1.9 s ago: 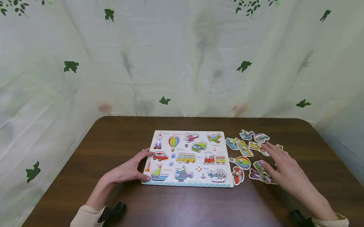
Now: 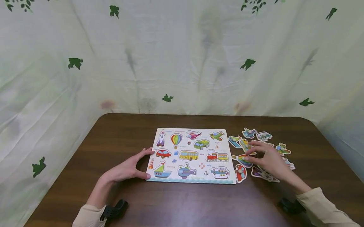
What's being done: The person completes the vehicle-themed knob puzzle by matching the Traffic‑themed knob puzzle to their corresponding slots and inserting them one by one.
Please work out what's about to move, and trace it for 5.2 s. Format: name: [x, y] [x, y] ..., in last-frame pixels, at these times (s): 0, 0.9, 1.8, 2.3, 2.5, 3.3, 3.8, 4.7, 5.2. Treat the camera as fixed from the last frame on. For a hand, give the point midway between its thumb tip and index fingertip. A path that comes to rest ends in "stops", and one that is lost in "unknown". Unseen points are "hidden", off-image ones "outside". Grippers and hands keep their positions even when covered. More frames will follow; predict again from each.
rainbow hot-air balloon puzzle piece: [244, 161] [244, 160] [246, 153] [229, 146] [223, 145] [200, 137] [187, 136] [175, 140] [175, 140]
right hand: [239, 157] [237, 160] [239, 154] [225, 148] [219, 146] [195, 138] [182, 137] [170, 140] [172, 138]

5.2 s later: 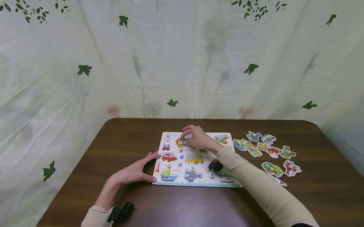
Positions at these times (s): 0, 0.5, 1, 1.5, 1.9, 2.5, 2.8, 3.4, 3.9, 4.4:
sailboat puzzle piece: [239, 144] [239, 144] [239, 144] [239, 144] [239, 144] [239, 144] [240, 145] [240, 143] [231, 144] [219, 146]
right hand: [178, 141] [186, 136] [200, 135] [217, 137] [227, 137] [232, 142] [233, 143] [234, 141] [225, 142] [213, 145]

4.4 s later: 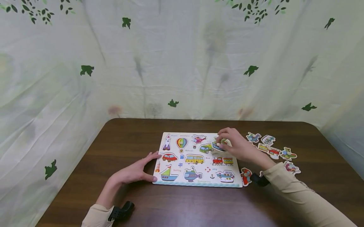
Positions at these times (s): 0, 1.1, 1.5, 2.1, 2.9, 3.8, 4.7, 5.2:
sailboat puzzle piece: [218, 146] [186, 161] [177, 166] [169, 172] stops
right hand: [213, 146] [181, 161] [172, 166] [164, 171] [162, 175] [174, 167] [201, 162] [216, 159]

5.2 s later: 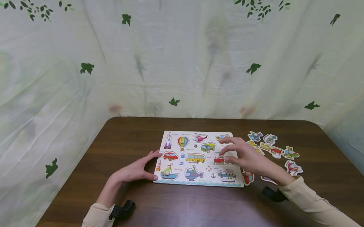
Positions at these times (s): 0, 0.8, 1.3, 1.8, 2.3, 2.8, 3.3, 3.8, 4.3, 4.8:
red car puzzle piece: [248, 178] [248, 178] [248, 176] [248, 174] [250, 168] [234, 163] [215, 160] [199, 156] [189, 153] [182, 152]
right hand: [217, 159] [233, 169] [240, 175] [241, 175] [243, 168] [229, 164] [209, 161] [193, 158] [184, 154] [176, 154]

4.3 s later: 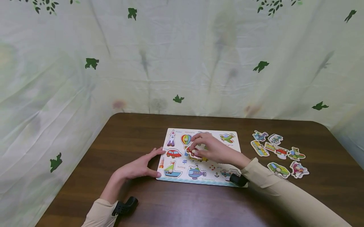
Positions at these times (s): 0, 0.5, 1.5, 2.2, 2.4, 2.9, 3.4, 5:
red car puzzle piece: [193, 152] [187, 151] [173, 153] stops
right hand: [187, 153] [179, 152] [167, 152] [166, 154] [167, 153] [174, 150] [190, 151] [234, 159]

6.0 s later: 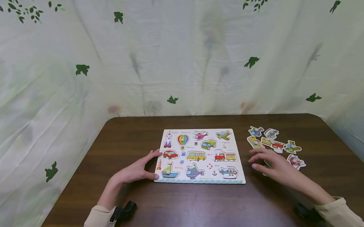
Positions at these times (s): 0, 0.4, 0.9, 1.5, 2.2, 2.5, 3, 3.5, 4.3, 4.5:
purple and white rocket puzzle piece: hidden [274, 173] [274, 173] [275, 173] [267, 166] [256, 162] [242, 156] [227, 148] [207, 140] [201, 139]
right hand: [245, 164] [255, 168] [266, 172] [270, 175] [261, 167] [249, 161] [236, 154] [222, 149] [201, 140] [194, 139]

